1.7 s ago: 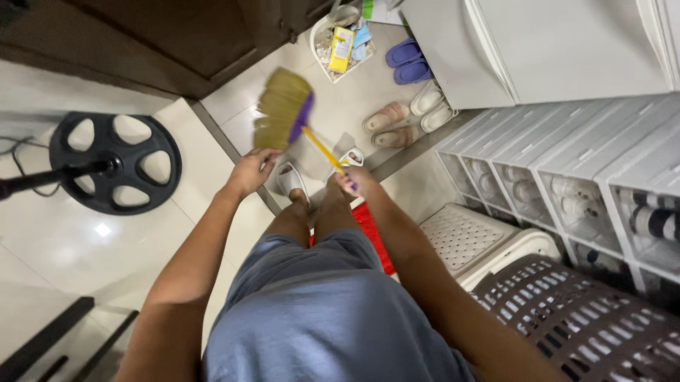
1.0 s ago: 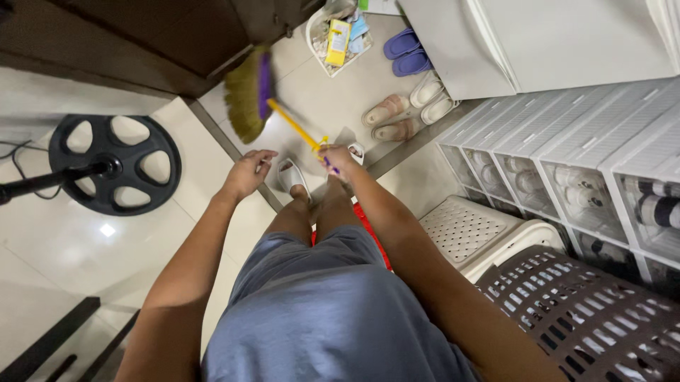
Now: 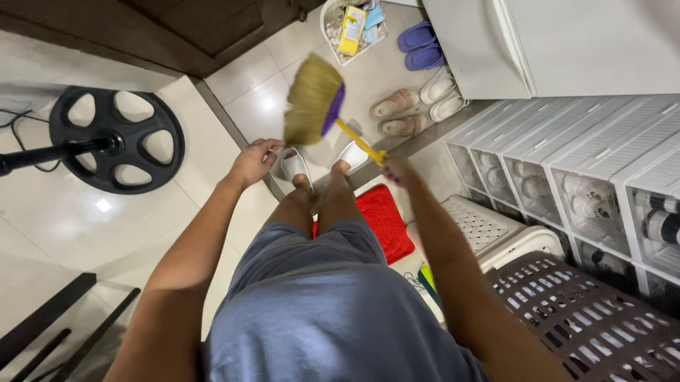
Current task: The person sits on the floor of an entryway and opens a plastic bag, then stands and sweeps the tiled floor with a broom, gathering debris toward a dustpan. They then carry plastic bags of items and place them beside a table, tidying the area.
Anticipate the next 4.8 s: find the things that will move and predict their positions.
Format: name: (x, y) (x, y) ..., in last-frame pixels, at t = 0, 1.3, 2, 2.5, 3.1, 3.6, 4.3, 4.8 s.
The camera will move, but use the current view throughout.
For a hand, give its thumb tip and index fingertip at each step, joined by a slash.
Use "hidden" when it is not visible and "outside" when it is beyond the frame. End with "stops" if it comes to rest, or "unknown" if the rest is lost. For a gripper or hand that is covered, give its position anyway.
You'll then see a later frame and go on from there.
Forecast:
broom with yellow and purple handle: (336, 119) (352, 113) (409, 92) (461, 44) (494, 5) (434, 42) (314, 93) (364, 77)
white long-handled dustpan with litter: (354, 29) (354, 29) (354, 29) (361, 23) (346, 34) (295, 82) (275, 96) (271, 100)
left hand: (274, 156)/(281, 144) (269, 139)/(274, 131) outside outside outside (231, 80)/(224, 82) (255, 101)/(245, 105) (237, 114)/(223, 116)
right hand: (380, 154)/(380, 164) (430, 154)/(425, 139) (497, 132)/(490, 117) (562, 106)/(557, 92) (584, 87)/(579, 83) (477, 107)/(473, 107) (361, 149)/(360, 153) (428, 161)/(431, 148)

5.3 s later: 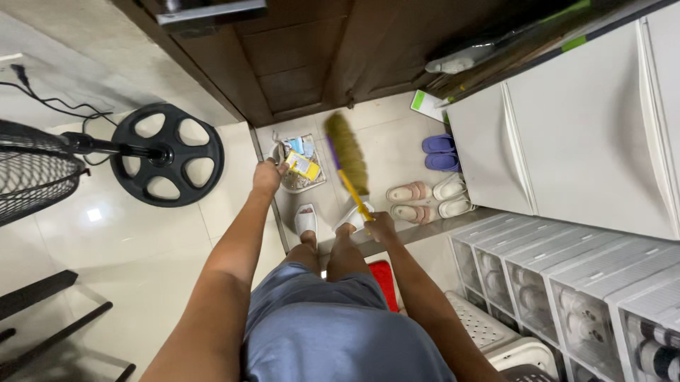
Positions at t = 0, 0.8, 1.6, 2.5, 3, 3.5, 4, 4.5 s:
broom with yellow and purple handle: (343, 174) (396, 161) (365, 170) (332, 175) (372, 177) (410, 205) (442, 198) (452, 183)
white long-handled dustpan with litter: (300, 163) (290, 163) (292, 163) (289, 163) (296, 168) (328, 161) (349, 147) (355, 146)
left hand: (288, 165)/(274, 166) (272, 163)/(261, 165) (273, 162)/(267, 161) (265, 156)/(259, 154) (288, 161)/(297, 163) (336, 173)/(344, 172) (380, 165)/(385, 166) (390, 160)/(395, 161)
right hand: (366, 223)/(367, 216) (415, 209)/(420, 207) (436, 238)/(435, 233) (385, 231)/(383, 221) (393, 208)/(391, 197) (423, 223)/(419, 207) (454, 221)/(449, 207) (465, 205)/(458, 194)

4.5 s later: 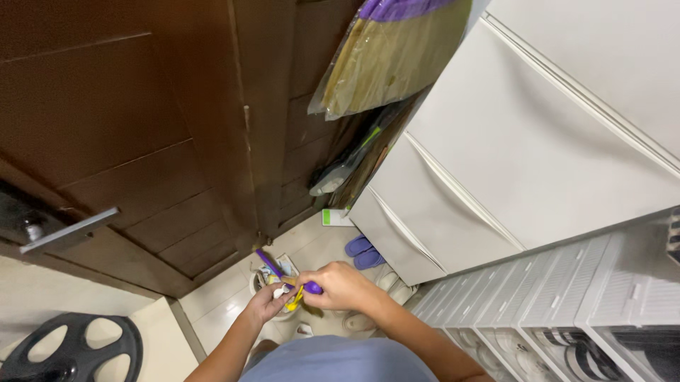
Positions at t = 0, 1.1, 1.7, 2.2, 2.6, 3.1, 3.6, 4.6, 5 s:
broom with yellow and purple handle: (290, 281) (235, 264) (249, 248) (314, 229) (320, 243) (290, 270) (232, 300) (214, 303) (170, 305)
white long-handled dustpan with litter: (275, 277) (243, 258) (252, 262) (244, 278) (226, 292) (210, 302) (207, 307) (202, 313) (199, 313)
left hand: (283, 279)/(291, 278) (252, 269)/(260, 269) (245, 273)/(255, 275) (215, 299)/(222, 299) (192, 318)/(199, 318) (185, 316)/(191, 314) (181, 321)/(188, 320) (193, 327)/(201, 329) (213, 323)/(221, 326)
right hand: (307, 294)/(300, 287) (244, 274)/(237, 265) (286, 255)/(277, 247) (350, 237)/(346, 231) (352, 243)/(352, 248) (305, 305)/(306, 309) (296, 335)/(288, 323) (276, 314)/(274, 308) (196, 313)/(197, 306)

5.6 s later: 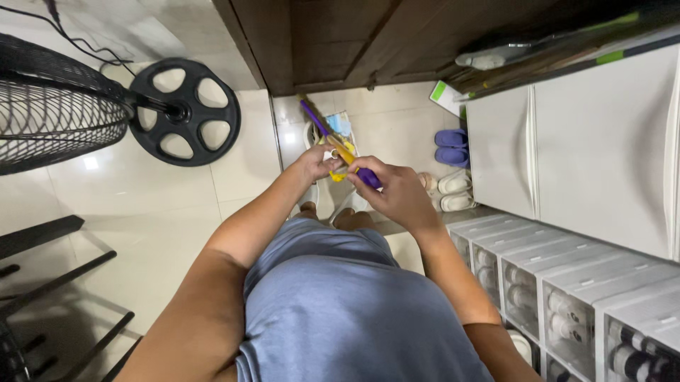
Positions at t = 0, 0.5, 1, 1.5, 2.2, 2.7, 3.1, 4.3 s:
broom with yellow and purple handle: (341, 150) (341, 154) (348, 156) (367, 141) (361, 137) (358, 143) (354, 141) (349, 138)
white long-handled dustpan with litter: (331, 134) (321, 130) (325, 126) (343, 118) (350, 123) (345, 129) (343, 125) (345, 120)
left hand: (336, 144)/(341, 145) (332, 145)/(338, 145) (330, 143)/(336, 144) (342, 131)/(347, 134) (338, 133)/(345, 141) (328, 138)/(333, 144) (320, 138)/(326, 145) (317, 141)/(321, 145)
right hand: (349, 179)/(353, 168) (350, 188)/(352, 178) (353, 191)/(354, 180) (367, 161)/(371, 143) (368, 168)/(360, 150) (345, 186)/(337, 168) (337, 183)/(331, 163) (338, 183)/(327, 162)

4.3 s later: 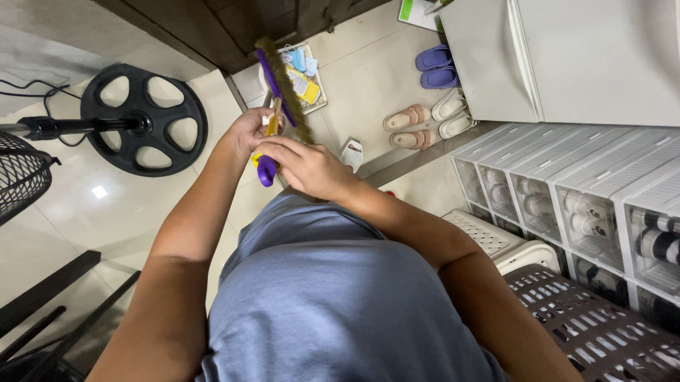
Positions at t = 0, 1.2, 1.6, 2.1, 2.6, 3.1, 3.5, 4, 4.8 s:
broom with yellow and purple handle: (276, 109) (294, 110) (317, 105) (387, 73) (451, 20) outside outside outside outside
white long-handled dustpan with litter: (296, 80) (308, 77) (321, 86) (350, 75) (378, 70) (412, 37) outside outside outside
left hand: (274, 112)/(280, 115) (284, 114)/(288, 113) (302, 97)/(307, 105) (341, 73)/(347, 82) (385, 38)/(391, 49) (403, 4)/(406, 1) (365, 10)/(365, 3) (336, 42)/(334, 36) (331, 49)/(331, 43)
right hand: (284, 163)/(259, 146) (301, 173)/(279, 160) (327, 146)/(313, 123) (397, 92)/(407, 65) (457, 35)/(475, 6) outside outside outside outside

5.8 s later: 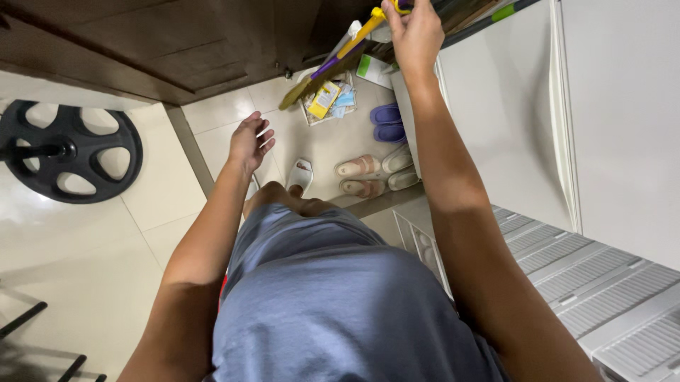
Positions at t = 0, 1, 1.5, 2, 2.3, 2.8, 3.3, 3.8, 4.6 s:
broom with yellow and purple handle: (346, 50) outside (390, 3) (387, 8) (387, 14) (402, 13) (413, 15) (418, 13) (426, 18)
white long-handled dustpan with litter: (327, 98) (344, 74) (345, 76) (343, 79) (343, 83) (346, 86) (347, 89) (391, 76) (390, 80)
left hand: (258, 120)/(259, 113) (361, 47)/(372, 12) (366, 39)/(358, 31) (363, 40)/(358, 36) (360, 46)/(355, 40) (358, 43)/(355, 37) (362, 42)/(362, 36) (370, 39)/(365, 33) (365, 37)/(362, 34)
right hand: (385, 4)/outside outside outside outside (392, 1)/outside (405, 8)/outside outside (410, 9)/outside (412, 23)/outside

